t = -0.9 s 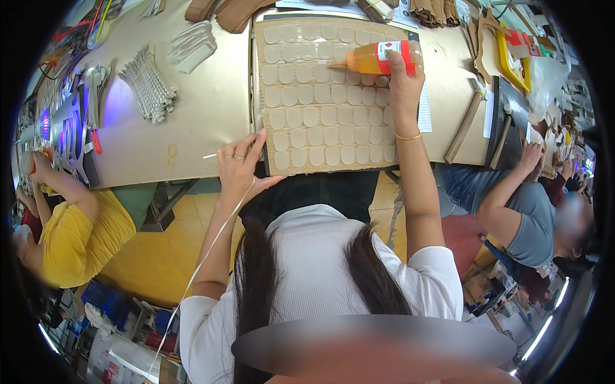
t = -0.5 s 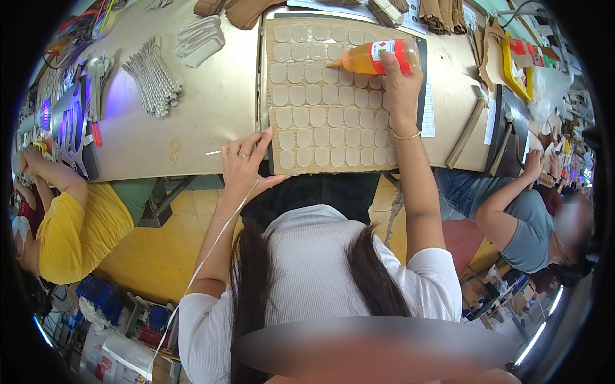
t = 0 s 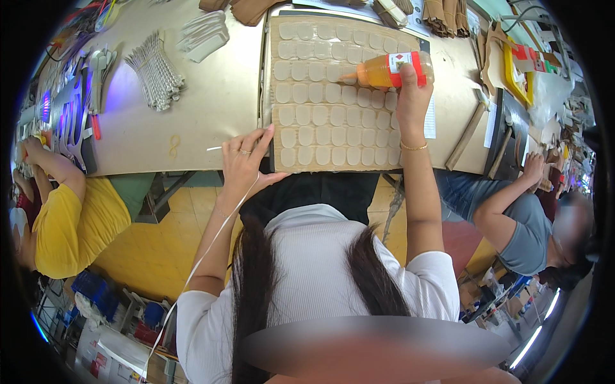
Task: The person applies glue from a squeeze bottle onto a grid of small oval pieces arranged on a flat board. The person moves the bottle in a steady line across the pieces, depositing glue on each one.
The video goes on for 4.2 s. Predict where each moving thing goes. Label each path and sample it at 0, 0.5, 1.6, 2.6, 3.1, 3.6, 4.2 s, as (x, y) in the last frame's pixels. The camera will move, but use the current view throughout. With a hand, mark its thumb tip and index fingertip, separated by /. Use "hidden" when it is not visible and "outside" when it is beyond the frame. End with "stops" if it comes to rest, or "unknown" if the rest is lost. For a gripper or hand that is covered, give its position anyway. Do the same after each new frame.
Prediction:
amber glue squeeze bottle with red label: (392, 71) (387, 72) (395, 60) (369, 53) (348, 59) (360, 48) (372, 47)
right hand: (404, 61)/(400, 54) (398, 62)/(399, 54) (412, 49)/(399, 45) (381, 41)/(379, 37) (353, 48)/(359, 37) (366, 35)/(367, 32) (385, 32)/(378, 31)

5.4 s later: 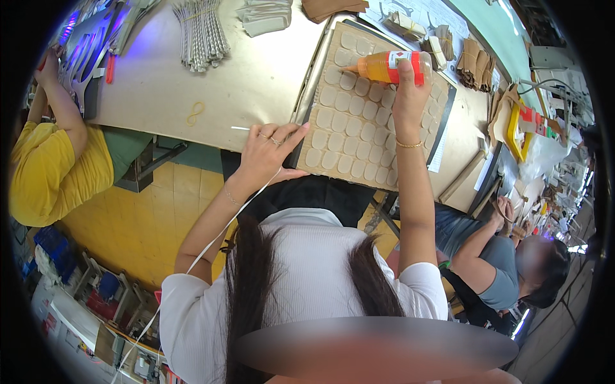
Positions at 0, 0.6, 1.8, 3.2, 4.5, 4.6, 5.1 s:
amber glue squeeze bottle with red label: (392, 67) (416, 83) (388, 91) (393, 109) (406, 114) (403, 114) (416, 111)
right hand: (401, 58)/(400, 55) (435, 75)/(421, 68) (398, 85)/(399, 75) (406, 103)/(408, 92) (418, 108)/(417, 100) (415, 108)/(414, 99) (431, 107)/(427, 97)

